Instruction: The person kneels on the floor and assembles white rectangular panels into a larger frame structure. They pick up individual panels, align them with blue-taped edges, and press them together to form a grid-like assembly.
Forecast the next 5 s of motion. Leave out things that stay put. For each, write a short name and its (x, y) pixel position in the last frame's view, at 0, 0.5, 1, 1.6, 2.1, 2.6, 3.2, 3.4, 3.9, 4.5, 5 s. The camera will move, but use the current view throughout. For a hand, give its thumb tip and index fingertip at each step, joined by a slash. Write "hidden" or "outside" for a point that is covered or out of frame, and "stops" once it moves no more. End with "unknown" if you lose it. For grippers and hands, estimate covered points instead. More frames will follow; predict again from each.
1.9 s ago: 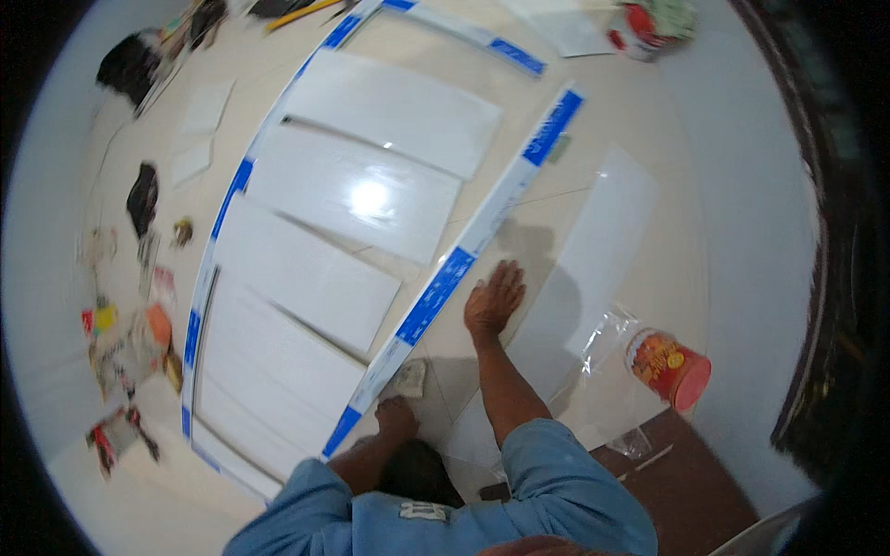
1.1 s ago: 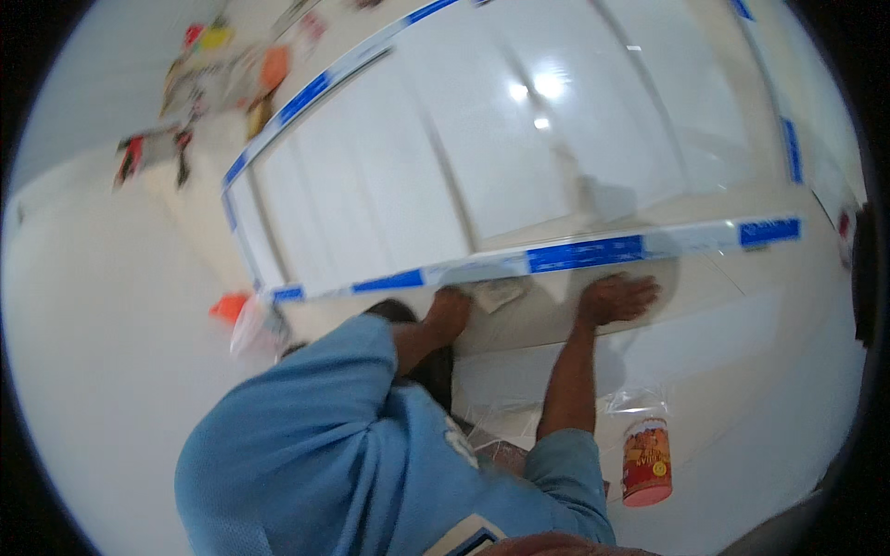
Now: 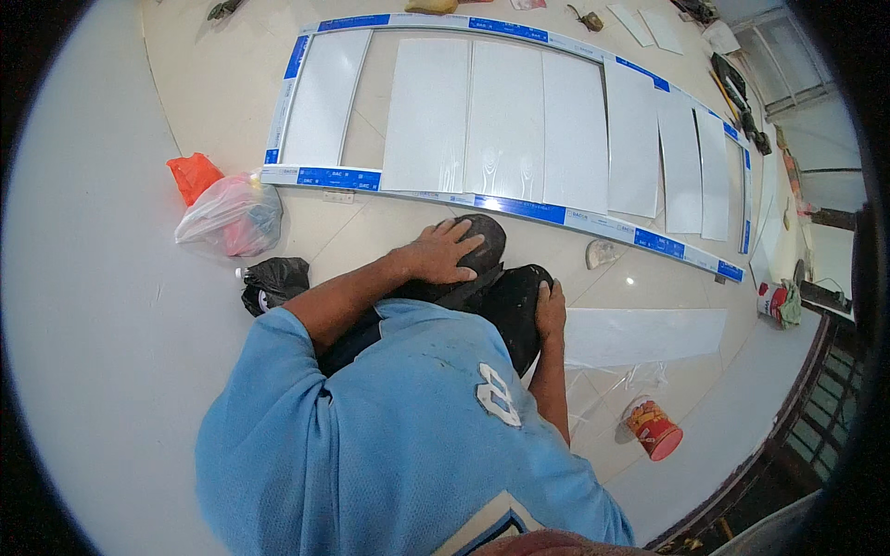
left hand: (469, 273)/(477, 235) (438, 251)/(431, 216) (436, 236)/(429, 210) (383, 155)/(373, 150) (375, 149)/(368, 141) (348, 172)/(342, 159) (348, 178)/(341, 162) (348, 184)/(343, 168) (421, 215)/(411, 189) (437, 228)/(418, 184) (446, 231)/(422, 188)
right hand: (545, 285)/(558, 281) (523, 271)/(557, 271) (525, 272)/(556, 271) (515, 273)/(545, 276) (537, 277)/(549, 280) (523, 333)/(526, 365) (539, 362)/(533, 380) (552, 375)/(547, 390) (529, 279)/(550, 286) (516, 264)/(544, 272) (520, 266)/(549, 272)

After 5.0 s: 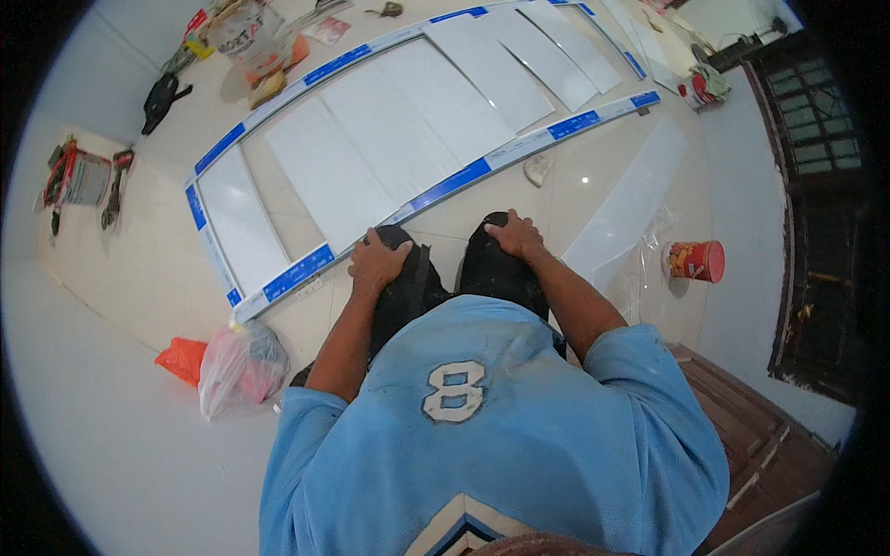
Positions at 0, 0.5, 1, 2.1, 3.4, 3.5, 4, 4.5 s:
white rectangular panel: (328, 174) (328, 174) (328, 174) (288, 182) (313, 174) (319, 171) (329, 165) (333, 174)
left hand: (409, 245)/(366, 231) (412, 244)/(369, 231) (396, 234)/(364, 231) (283, 238)/(277, 238) (332, 254)/(299, 240) (332, 251)/(302, 238) (346, 242)/(337, 242) (338, 246)/(334, 248)
right hand: (486, 227)/(512, 214) (491, 227)/(514, 210) (494, 225)/(519, 208) (333, 196)/(343, 197) (357, 174)/(362, 180) (360, 171)/(364, 177) (380, 161)/(386, 164) (375, 174)/(385, 168)

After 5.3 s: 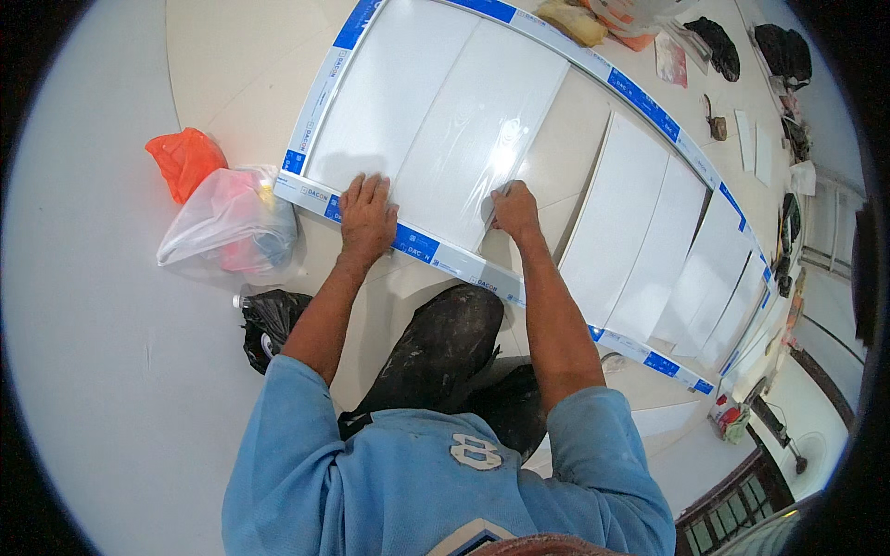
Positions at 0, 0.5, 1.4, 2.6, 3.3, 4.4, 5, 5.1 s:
left hand: (395, 207)/(386, 179) (402, 213)/(399, 180) (399, 210)/(384, 171) (341, 135)/(311, 108) (470, 352)/(462, 291) unknown
right hand: (491, 192)/(505, 194) (497, 189)/(512, 190) (514, 149)/(529, 147) (526, 206)/(525, 214) (527, 347)/(556, 334) (525, 346)/(553, 335) stops

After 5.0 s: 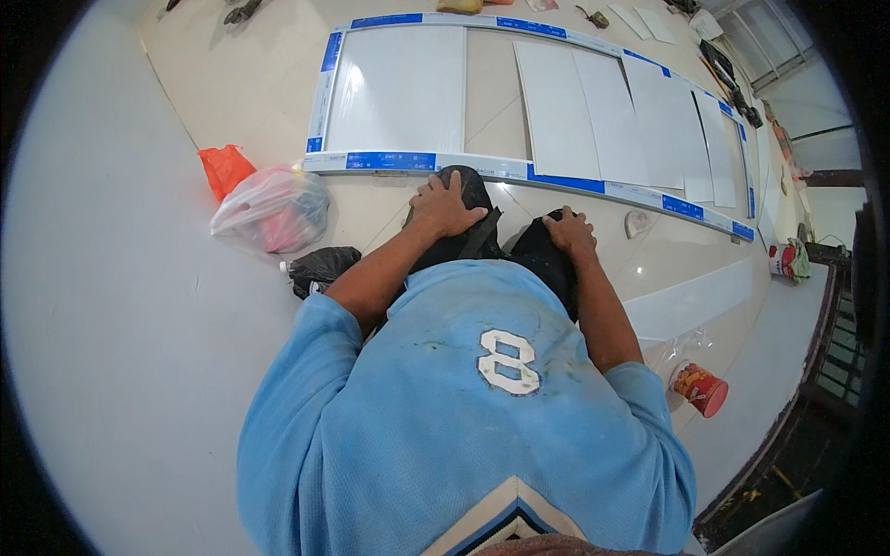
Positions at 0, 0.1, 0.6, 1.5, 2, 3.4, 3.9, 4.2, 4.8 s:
white rectangular panel: (556, 108) (556, 108) (551, 113) (524, 116) (532, 112) (496, 106) (496, 107) (494, 120) (494, 119)
left hand: (484, 215)/(451, 173) (482, 213)/(451, 173) (514, 138)/(506, 133) (488, 123)/(486, 135) (498, 123)/(496, 133) (453, 151)/(456, 124) (457, 151)/(454, 121) (456, 153)/(458, 123) (457, 153)/(460, 126)
right hand: (544, 219)/(566, 209) (546, 221)/(566, 212) (577, 157)/(590, 159) (543, 115)/(560, 96) (561, 104)/(569, 119) (524, 93)/(535, 95) stops

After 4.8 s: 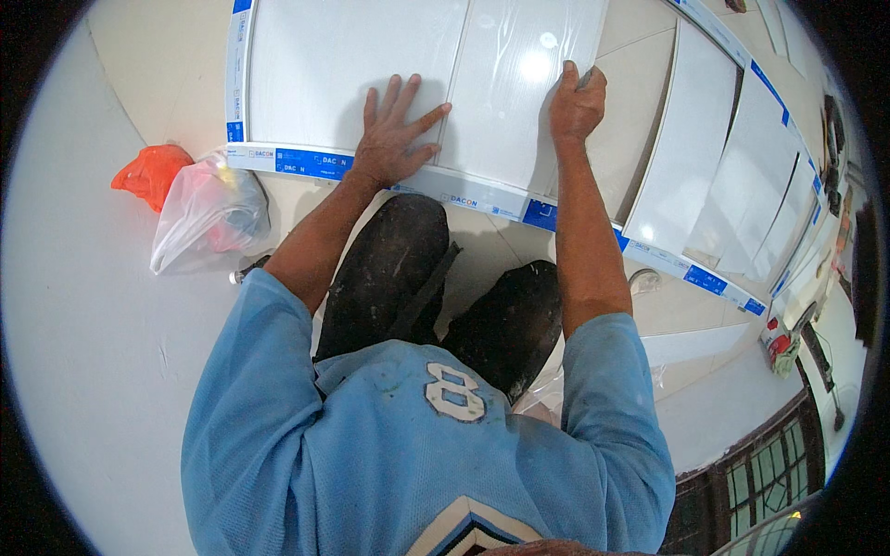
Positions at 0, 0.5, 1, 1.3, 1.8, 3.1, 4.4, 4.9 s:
white rectangular panel: (515, 76) (513, 76) (526, 50) (527, 49) (529, 45) (524, 40) stops
blue-taped aluminium frame: (633, 118) (633, 118) (633, 118) (633, 118) (633, 118) (632, 101) (628, 97) (636, 88)
left hand: (436, 147)/(448, 107) (437, 149)/(448, 108) (437, 155)/(448, 111) (438, 150)/(448, 106) (462, 71)/(465, 19) (260, 32)/(236, 38) (258, 47)/(233, 57) outside/(242, 9)
right hand: (564, 65)/(592, 70) (561, 69)/(591, 74) (560, 70)/(589, 74) (559, 69)/(584, 77) (556, 68)/(585, 80) (567, 53)/(592, 70) (572, 99)/(586, 118) (595, 10)/(601, 29)

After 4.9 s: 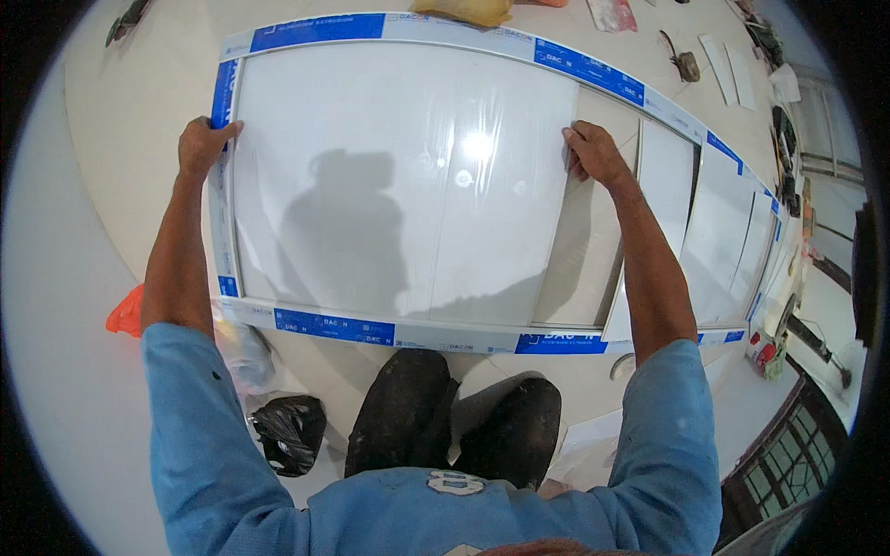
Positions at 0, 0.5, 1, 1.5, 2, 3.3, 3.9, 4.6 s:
white rectangular panel: (503, 188) (501, 201) (516, 209) (550, 235) stops
white rectangular panel: (666, 195) (666, 195) (666, 195) (663, 252) (673, 269) (627, 298) (634, 314) (652, 304)
blue-taped aluminium frame: (605, 206) (595, 215) (602, 220) (603, 251) stops
left hand: (239, 126)/(215, 137) (233, 171)/(215, 186) (234, 178)/(212, 193) (400, 251)/(398, 235) (588, 270)/(585, 256) (536, 255)/(531, 240) (524, 314)/(515, 305) (560, 313)/(556, 306)
right hand: (564, 131)/(570, 148) (544, 261)/(547, 263) (536, 264)/(543, 272) (647, 275)/(661, 284) (642, 272)/(641, 283) (604, 261)/(619, 262) (605, 258)/(617, 259) (636, 263)/(641, 271)

